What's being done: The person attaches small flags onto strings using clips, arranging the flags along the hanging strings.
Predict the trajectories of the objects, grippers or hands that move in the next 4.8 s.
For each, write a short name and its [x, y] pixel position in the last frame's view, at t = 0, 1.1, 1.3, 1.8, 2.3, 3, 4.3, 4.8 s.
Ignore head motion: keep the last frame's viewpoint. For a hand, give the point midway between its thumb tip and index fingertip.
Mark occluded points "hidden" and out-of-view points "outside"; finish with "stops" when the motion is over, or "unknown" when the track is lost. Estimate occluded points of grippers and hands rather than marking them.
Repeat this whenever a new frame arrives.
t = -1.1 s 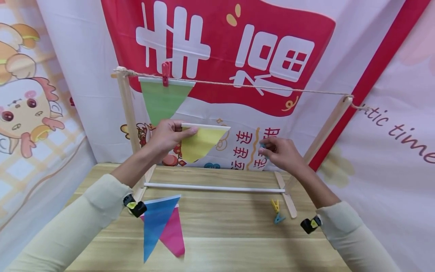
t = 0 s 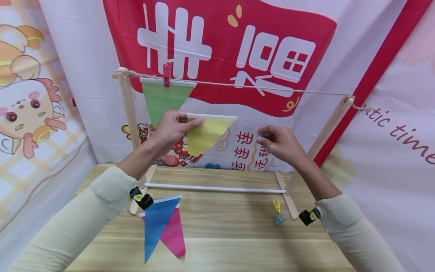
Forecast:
yellow triangular flag: [207, 131] [208, 122] [207, 121] [212, 116] [213, 113] [215, 108] [218, 105] [219, 104]
light blue clothespin: [261, 137] [259, 127] [258, 126] [258, 119] [257, 114] [254, 103] [238, 76] [233, 73]
left hand: [200, 119] [199, 109] [198, 108] [202, 104] [201, 101] [203, 95] [206, 91] [207, 91]
right hand: [253, 137] [251, 129] [250, 128] [249, 120] [248, 115] [243, 102] [230, 67] [228, 59]

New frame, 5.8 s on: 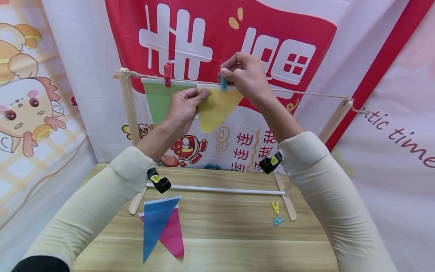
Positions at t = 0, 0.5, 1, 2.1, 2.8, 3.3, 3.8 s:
left hand: [206, 89] [206, 88] [207, 90] [205, 99] [205, 105] [205, 109] [205, 115]
right hand: [217, 69] [218, 72] [218, 73] [237, 68] [240, 75] [240, 83] [241, 100]

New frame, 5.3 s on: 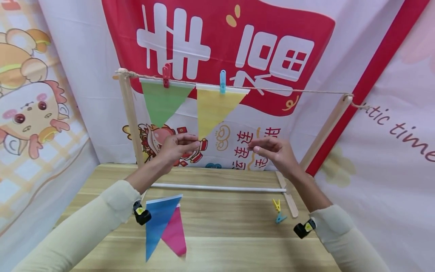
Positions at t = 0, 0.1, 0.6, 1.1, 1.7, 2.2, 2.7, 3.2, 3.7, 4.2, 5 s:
left hand: [196, 141] [195, 142] [194, 150] [189, 159] [185, 168] [182, 173] [177, 179] [173, 185] [167, 190] [162, 197] [161, 200]
right hand: [250, 146] [250, 149] [251, 158] [253, 167] [259, 176] [264, 182] [267, 186] [271, 192] [274, 195] [273, 196] [267, 199]

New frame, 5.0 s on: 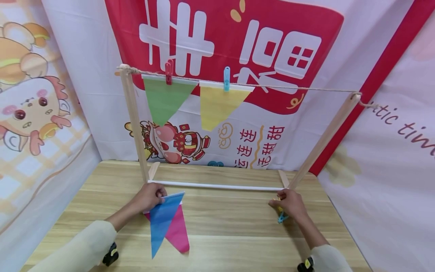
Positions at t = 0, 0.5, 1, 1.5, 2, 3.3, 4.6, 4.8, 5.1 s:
blue triangular flag: [162, 218] [160, 215] [160, 208] [164, 203] [167, 199] [191, 178] [202, 163] [201, 161] [205, 157]
yellow clothespin: [279, 204] [278, 203] [278, 200] [281, 197] [280, 193] [277, 167] [277, 155] [277, 153] [278, 148]
left hand: [163, 198] [163, 194] [163, 188] [166, 183] [171, 181] [189, 166] [199, 151] [200, 149] [202, 147]
right hand: [270, 199] [269, 200] [269, 198] [273, 193] [271, 187] [269, 166] [268, 153] [269, 151] [269, 146]

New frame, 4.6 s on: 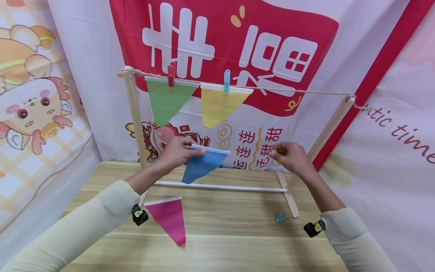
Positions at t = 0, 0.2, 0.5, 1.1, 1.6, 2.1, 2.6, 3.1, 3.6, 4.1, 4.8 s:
blue triangular flag: [203, 162] [201, 160] [205, 157] [214, 147] [219, 140] [225, 135] [233, 130] [241, 125] [249, 124] [257, 119] [266, 115]
yellow clothespin: [275, 155] [275, 153] [276, 148] [276, 137] [277, 132] [281, 121] [281, 114] [283, 106] [284, 106] [285, 94] [283, 80]
left hand: [199, 151] [200, 149] [202, 147] [210, 133] [214, 126] [220, 122] [228, 115] [235, 111] [243, 107] [248, 103] [256, 99]
right hand: [267, 153] [267, 152] [267, 147] [267, 136] [266, 129] [270, 118] [270, 108] [272, 98] [273, 97] [276, 84] [276, 68]

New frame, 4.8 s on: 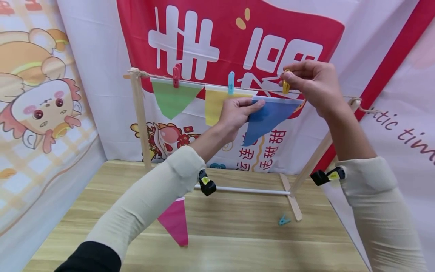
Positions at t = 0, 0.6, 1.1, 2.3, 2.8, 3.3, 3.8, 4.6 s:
yellow clothespin: [286, 82] [285, 79] [284, 81] [279, 90] stops
left hand: [259, 100] [261, 95] [262, 96] [262, 96] [260, 96] [256, 102] [251, 109] [241, 118]
right hand: [279, 70] [279, 67] [280, 67] [273, 77] [273, 78] [281, 75] [292, 74] [295, 83]

